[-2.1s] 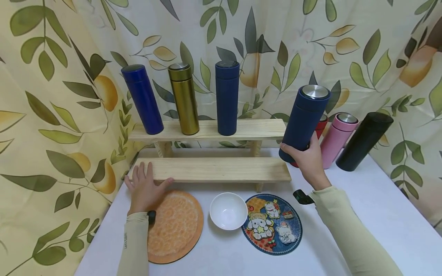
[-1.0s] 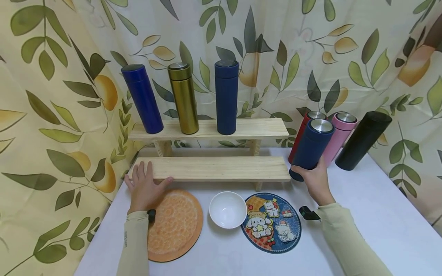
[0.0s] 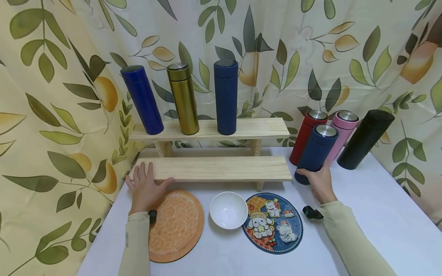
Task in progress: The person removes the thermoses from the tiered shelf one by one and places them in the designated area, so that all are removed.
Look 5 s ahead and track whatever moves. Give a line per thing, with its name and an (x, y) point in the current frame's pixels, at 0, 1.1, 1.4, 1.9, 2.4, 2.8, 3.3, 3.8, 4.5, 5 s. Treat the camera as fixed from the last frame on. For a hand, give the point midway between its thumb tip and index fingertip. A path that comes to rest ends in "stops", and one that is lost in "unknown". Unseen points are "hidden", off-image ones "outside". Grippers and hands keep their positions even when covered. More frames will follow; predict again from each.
navy thermos with silver top: (315, 154) (316, 154) (315, 154) (306, 151) stops
right hand: (314, 160) (316, 160) (320, 156) (337, 143) (343, 126) (325, 119) (283, 113) (257, 106) (235, 105) (229, 108)

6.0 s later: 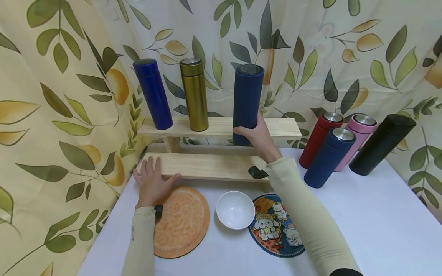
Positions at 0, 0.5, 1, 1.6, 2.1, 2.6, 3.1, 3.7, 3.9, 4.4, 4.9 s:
navy thermos with dark top: (247, 104) (261, 117) (288, 131) (318, 137) (358, 134) (397, 137) (390, 148) (374, 159) (371, 160) (364, 163) (364, 161)
right hand: (248, 116) (261, 129) (284, 143) (306, 147) (340, 145) (372, 149) (374, 155) (361, 165) (360, 166) (355, 169) (356, 169)

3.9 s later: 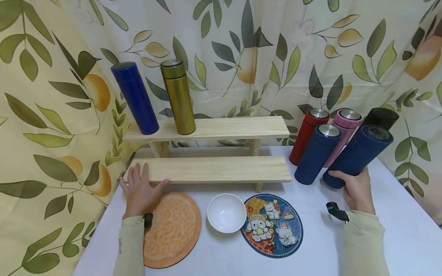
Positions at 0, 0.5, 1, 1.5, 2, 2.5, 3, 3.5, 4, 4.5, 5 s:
right hand: (347, 161) (343, 164) (344, 164) (345, 165) (362, 150) (383, 137) (382, 131) (374, 131) (346, 131) (282, 135) (241, 124)

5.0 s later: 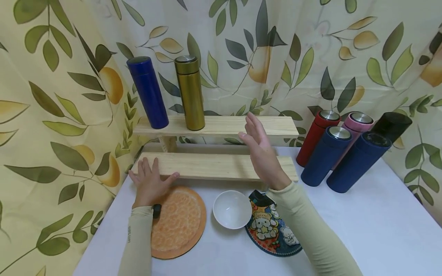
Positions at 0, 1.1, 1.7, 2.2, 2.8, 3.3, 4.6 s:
gold thermos: (191, 93) (191, 93) (190, 92) (192, 96) (201, 101) (215, 110) (272, 138)
right hand: (252, 123) (203, 102) (196, 98) (198, 101) (206, 107) (219, 116) (273, 142)

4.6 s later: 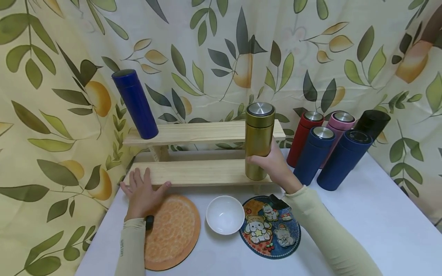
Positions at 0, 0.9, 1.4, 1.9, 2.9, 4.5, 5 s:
gold thermos: (258, 141) (311, 154) (347, 166) (380, 171) (384, 163) (374, 157) (365, 159)
right hand: (259, 145) (304, 157) (334, 168) (365, 170) (374, 162) (367, 159) (381, 164)

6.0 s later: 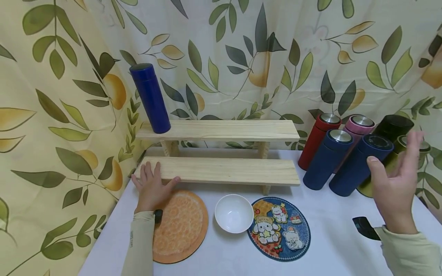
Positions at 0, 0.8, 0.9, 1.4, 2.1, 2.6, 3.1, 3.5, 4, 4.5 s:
right hand: (399, 143) (304, 146) (297, 146) (260, 139) (215, 125) (189, 116) (175, 110) (166, 107) (163, 107) (163, 112)

